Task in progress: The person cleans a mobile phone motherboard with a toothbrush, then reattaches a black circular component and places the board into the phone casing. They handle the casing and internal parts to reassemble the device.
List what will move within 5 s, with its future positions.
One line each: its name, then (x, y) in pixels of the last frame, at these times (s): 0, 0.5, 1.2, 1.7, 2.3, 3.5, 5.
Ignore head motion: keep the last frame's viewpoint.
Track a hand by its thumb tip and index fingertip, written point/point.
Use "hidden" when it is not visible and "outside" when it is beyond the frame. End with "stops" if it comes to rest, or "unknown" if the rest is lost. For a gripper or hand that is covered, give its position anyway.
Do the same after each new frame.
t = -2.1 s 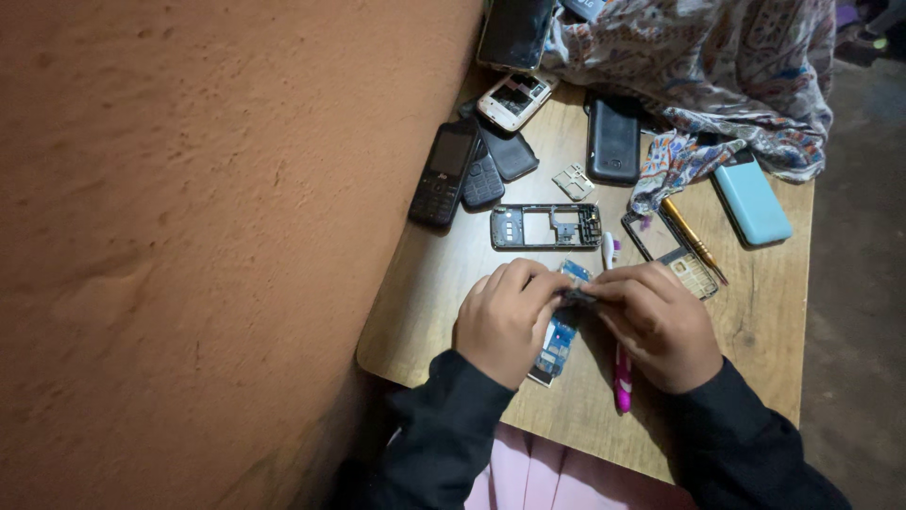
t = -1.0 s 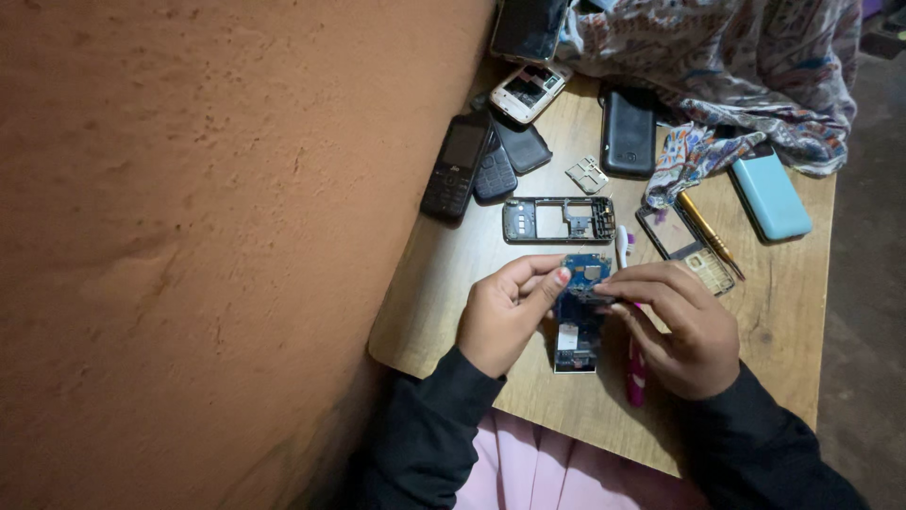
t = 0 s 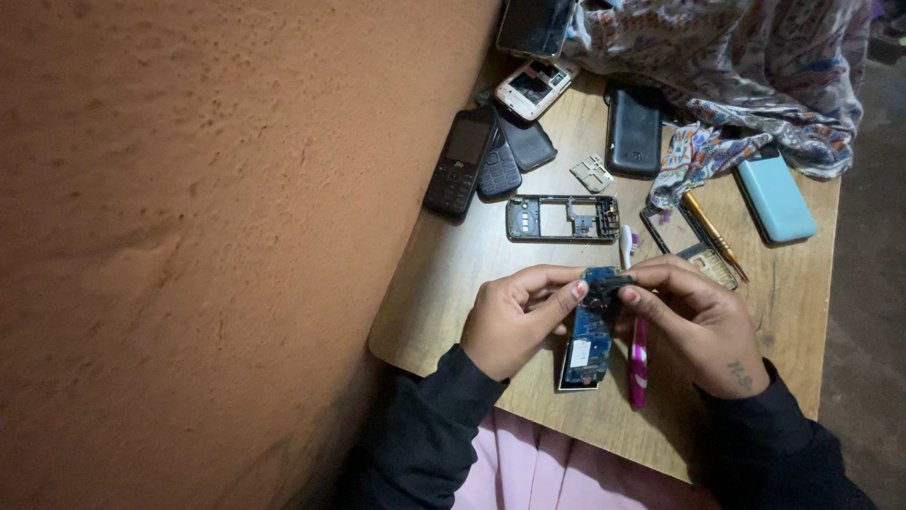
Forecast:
blue phone motherboard: (590, 326) (589, 325) (583, 318) (579, 324) (581, 311) (570, 308) (565, 320)
black circular speaker component: (607, 288) (602, 283) (594, 276) (596, 280) (589, 274) (591, 286) (585, 294)
left hand: (580, 291)/(589, 277) (577, 287)/(586, 277) (566, 277)/(573, 267) (568, 276)/(581, 252) (576, 288)/(582, 263) (569, 276)/(567, 255) (567, 279)/(569, 261)
right hand: (632, 298)/(620, 285) (624, 289)/(628, 268) (602, 300)/(612, 247) (601, 302)/(614, 256) (609, 298)/(610, 267) (602, 297)/(620, 269) (599, 305)/(610, 282)

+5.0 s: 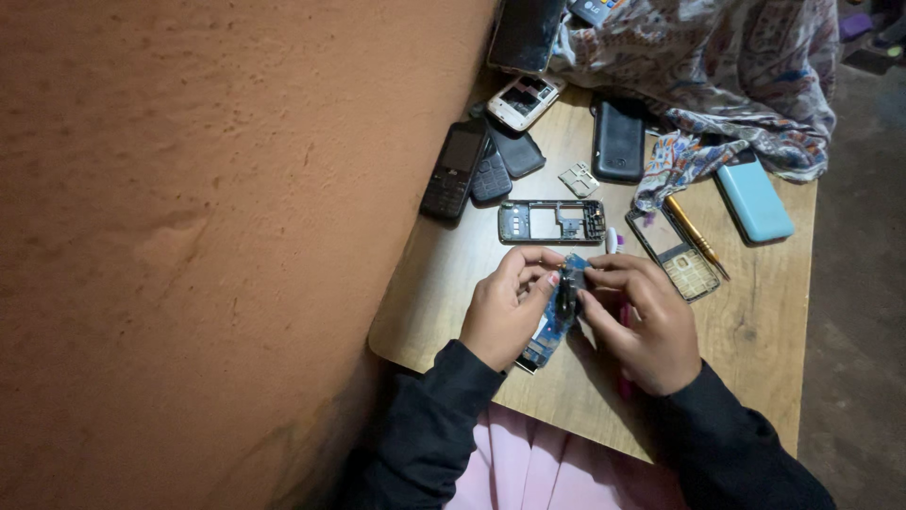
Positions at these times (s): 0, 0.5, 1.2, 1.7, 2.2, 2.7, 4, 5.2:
black circular speaker component: (571, 289) (565, 291) (546, 284) (546, 283) (540, 282) (541, 277) (528, 265) (542, 261)
left hand: (554, 276)/(556, 259) (550, 288)/(543, 271) (551, 305)/(531, 299) (554, 307)/(535, 300) (547, 300)/(533, 294) (545, 297)/(531, 297) (525, 277)/(508, 282) (568, 280)/(540, 275)
right hand: (584, 299)/(593, 277) (582, 296)/(591, 275) (598, 293)/(597, 280) (588, 296)/(592, 266) (609, 280)/(603, 265) (581, 269)/(569, 255) (563, 279)/(567, 253) (572, 278)/(565, 254)

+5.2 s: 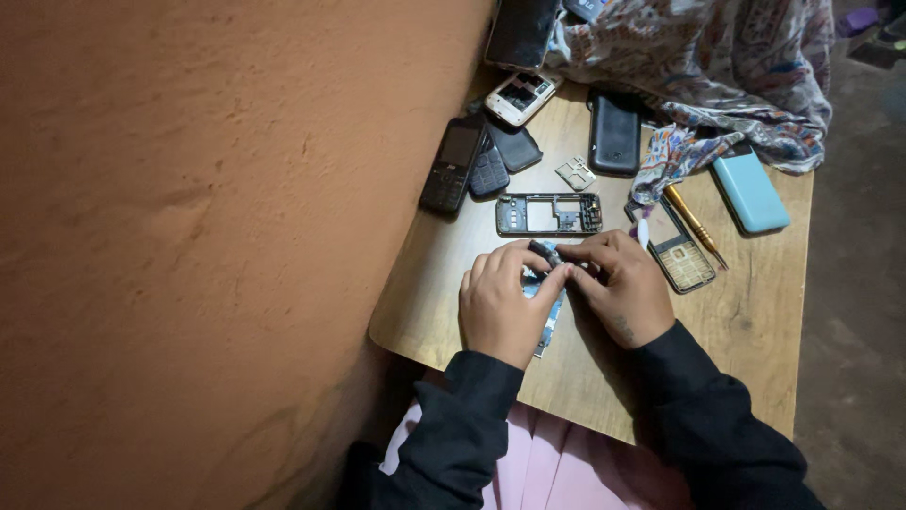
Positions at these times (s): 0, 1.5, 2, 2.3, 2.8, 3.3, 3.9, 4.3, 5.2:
blue phone motherboard: (549, 302) (550, 304) (555, 310) (561, 311) (578, 312) (576, 312) (577, 315) (581, 320) (572, 320)
black circular speaker component: (541, 252) (550, 262) (547, 265) (550, 268) (555, 274) stops
left hand: (565, 270)/(539, 265) (564, 280)/(535, 236) (563, 276)/(530, 245) (564, 282)/(534, 252) (565, 288)/(536, 269) (566, 284)/(533, 270) (568, 286)/(534, 275) (568, 294)/(543, 276) (542, 291)/(544, 248)

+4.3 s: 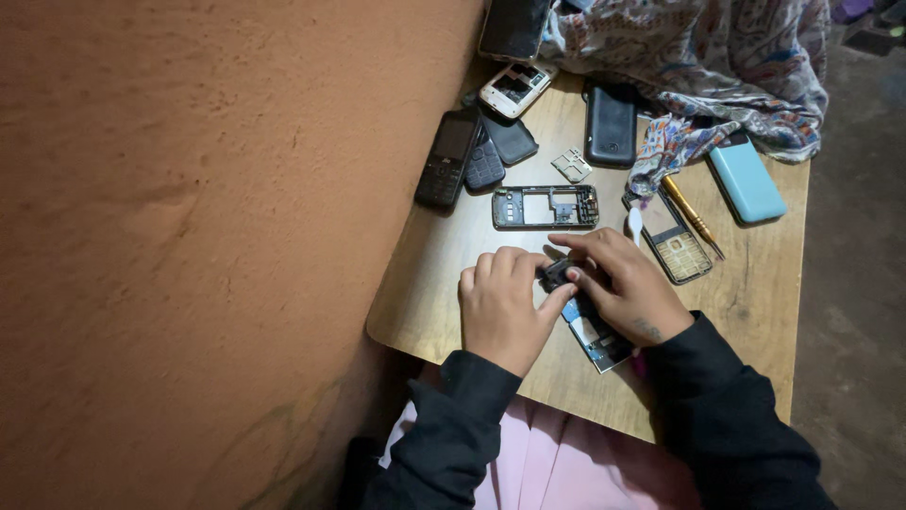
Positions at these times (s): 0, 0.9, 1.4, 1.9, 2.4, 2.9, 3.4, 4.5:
blue phone motherboard: (585, 315) (576, 314) (579, 311) (580, 308) (556, 272) (561, 279) (558, 277) (543, 253)
black circular speaker component: (558, 273) (556, 273) (573, 258) (567, 266) (566, 266) (568, 264) (569, 262) (553, 266)
left hand: (572, 289)/(546, 270) (545, 286)/(547, 242) (566, 287)/(527, 227) (543, 260)/(564, 255) (536, 273)/(535, 258) (569, 309)/(545, 269) (572, 303)/(545, 252) (537, 303)/(538, 261)
right hand: (572, 275)/(556, 237) (577, 272)/(558, 252) (590, 264)/(583, 238) (585, 273)/(580, 241) (578, 271)/(572, 239) (591, 268)/(567, 239) (591, 268)/(583, 242) (591, 304)/(573, 274)

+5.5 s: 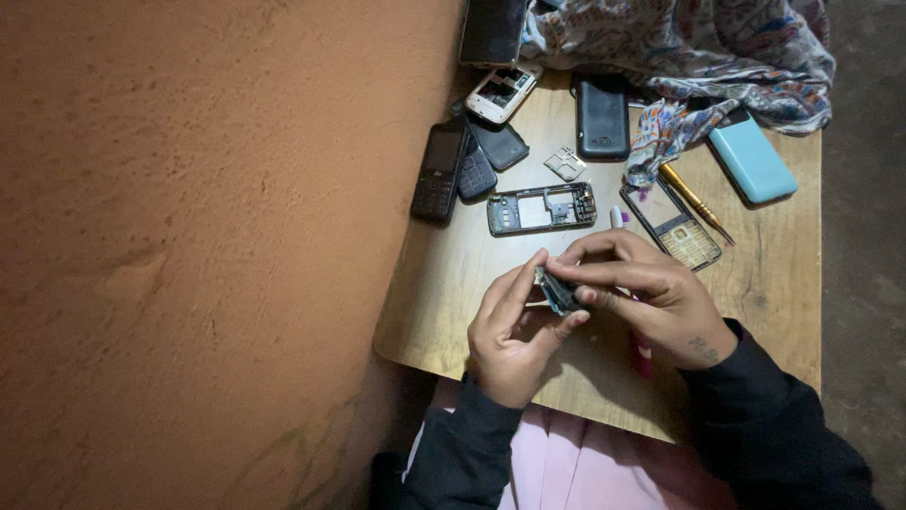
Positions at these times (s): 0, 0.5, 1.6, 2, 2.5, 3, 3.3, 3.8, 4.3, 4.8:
blue phone motherboard: (551, 292) (545, 286) (542, 268) (542, 273) (547, 273) (578, 263) stops
black circular speaker component: (561, 290) (551, 282) (529, 263) (527, 267) (529, 268) (535, 270) (542, 270) stops
left hand: (581, 316)/(543, 250) (568, 305)/(538, 244) (529, 267)/(524, 238) (523, 266)/(529, 240) (526, 270)/(536, 240) (540, 282)/(537, 235) (548, 286)/(543, 239) (537, 276)/(533, 234) (541, 277)/(538, 238) (532, 268)/(538, 244)
right hand: (586, 302)/(561, 268) (578, 297)/(554, 260) (574, 285)/(541, 254) (556, 292)/(535, 255) (562, 296)/(544, 260) (581, 269)/(611, 182) (562, 273)/(597, 205) (563, 270)/(591, 226) (554, 273)/(594, 232) (558, 269)/(602, 239)

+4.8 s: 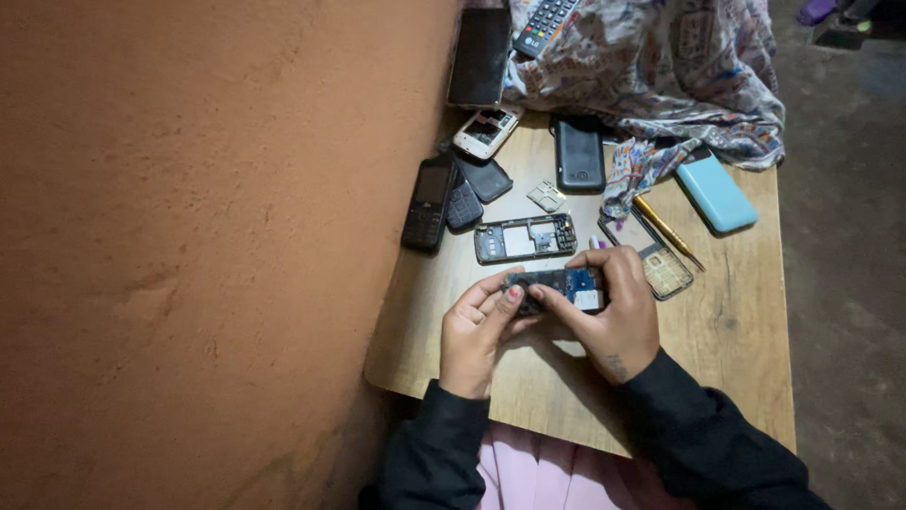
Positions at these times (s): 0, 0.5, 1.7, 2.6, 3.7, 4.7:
blue phone motherboard: (558, 290) (546, 283) (513, 246) (520, 308) (524, 309) (514, 300)
black circular speaker component: (527, 292) (511, 285) (481, 246) (490, 299) stops
small silver metal shield plate: (546, 195) (546, 195) (546, 195) (535, 194) (597, 260) (535, 306)
left hand: (515, 293)/(521, 270) (504, 283)/(508, 268) (473, 240)/(477, 228) (483, 290)/(488, 277) (486, 291)/(491, 277) (485, 291)/(486, 285)
right hand: (539, 294)/(578, 264) (650, 226)/(653, 218) (600, 192)/(576, 230) (531, 199)/(535, 192) (620, 260)/(597, 238) (549, 305)/(558, 297)

